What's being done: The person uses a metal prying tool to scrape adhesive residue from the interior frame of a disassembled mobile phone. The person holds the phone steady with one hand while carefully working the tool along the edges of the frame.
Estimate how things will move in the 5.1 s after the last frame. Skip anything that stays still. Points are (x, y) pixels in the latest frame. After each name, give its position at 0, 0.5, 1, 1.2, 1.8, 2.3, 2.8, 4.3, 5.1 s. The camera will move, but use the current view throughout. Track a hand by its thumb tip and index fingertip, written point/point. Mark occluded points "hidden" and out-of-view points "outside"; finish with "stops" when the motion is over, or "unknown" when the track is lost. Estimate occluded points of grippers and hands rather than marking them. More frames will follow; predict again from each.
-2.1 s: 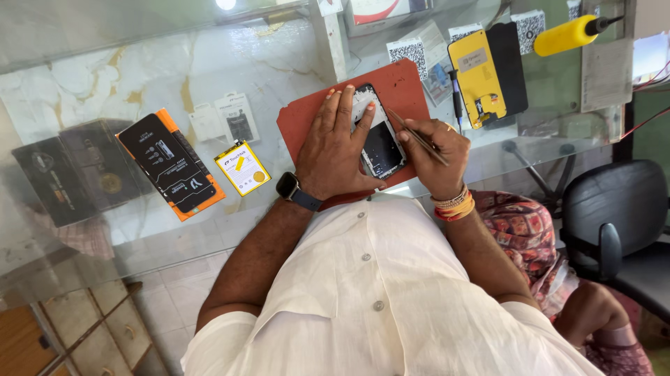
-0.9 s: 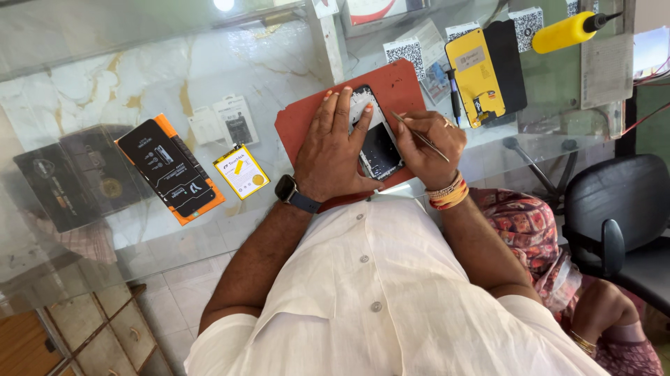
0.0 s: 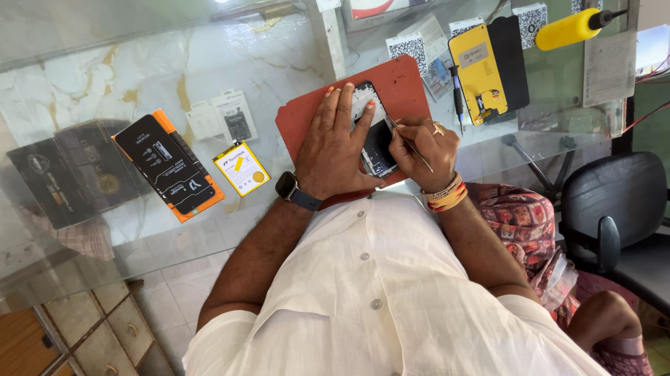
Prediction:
thin metal prying tool: (411, 146) (417, 142) (435, 127) (400, 104) (409, 111) (418, 117) (405, 130) (399, 133) (397, 134)
right hand: (396, 127)/(403, 130) (398, 126)/(406, 128) (418, 112)/(412, 112) (387, 121)/(404, 115) (402, 60)/(407, 62) (396, 111)/(400, 99) (387, 113)/(396, 111) (382, 113)/(392, 115) (381, 114)/(389, 115)

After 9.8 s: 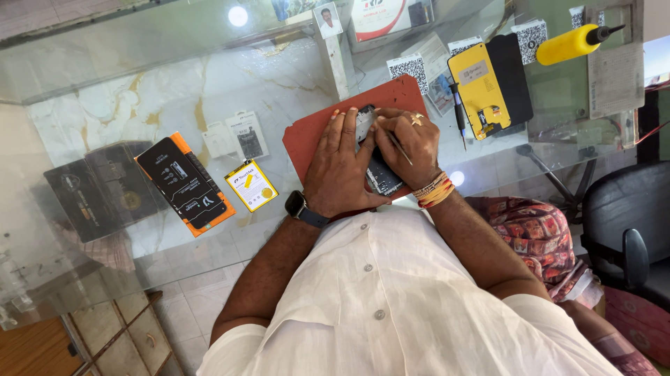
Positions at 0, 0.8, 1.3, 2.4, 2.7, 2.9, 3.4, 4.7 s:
thin metal prying tool: (394, 141) (392, 141) (404, 143) (405, 141) (400, 134) (402, 131) (408, 133) (410, 131)

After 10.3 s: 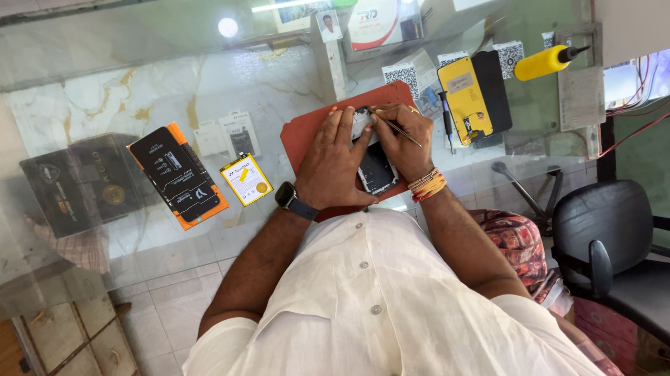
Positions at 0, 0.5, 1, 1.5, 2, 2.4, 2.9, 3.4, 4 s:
thin metal prying tool: (398, 128) (412, 101) (358, 113) (360, 115) (371, 107) (416, 83) (437, 85) (399, 115) (403, 120)
disassembled phone frame: (370, 150) (368, 152) (368, 150) (368, 152) (369, 152) (369, 152) (368, 152) (365, 159) (356, 158)
left hand: (376, 198)/(367, 125) (371, 200)/(367, 127) (373, 200)/(368, 127) (374, 200)/(367, 126) (374, 199)/(367, 127) (374, 200)/(368, 126) (371, 204)/(367, 130) (358, 211)/(376, 137) (364, 141)/(354, 96)
right hand: (375, 116)/(380, 116) (399, 98)/(391, 96) (370, 114)/(373, 109) (370, 110)/(377, 107) (375, 113)/(380, 106) (408, 91)/(406, 93) (419, 97)/(435, 80) (379, 129)/(383, 121) (380, 132)/(382, 132)

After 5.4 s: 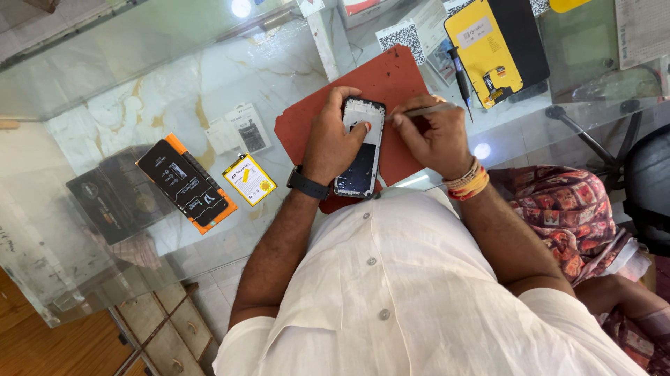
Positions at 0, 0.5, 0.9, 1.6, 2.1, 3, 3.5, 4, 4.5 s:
thin metal prying tool: (423, 111) (423, 129) (422, 121) (423, 128) (424, 123) (427, 122) stops

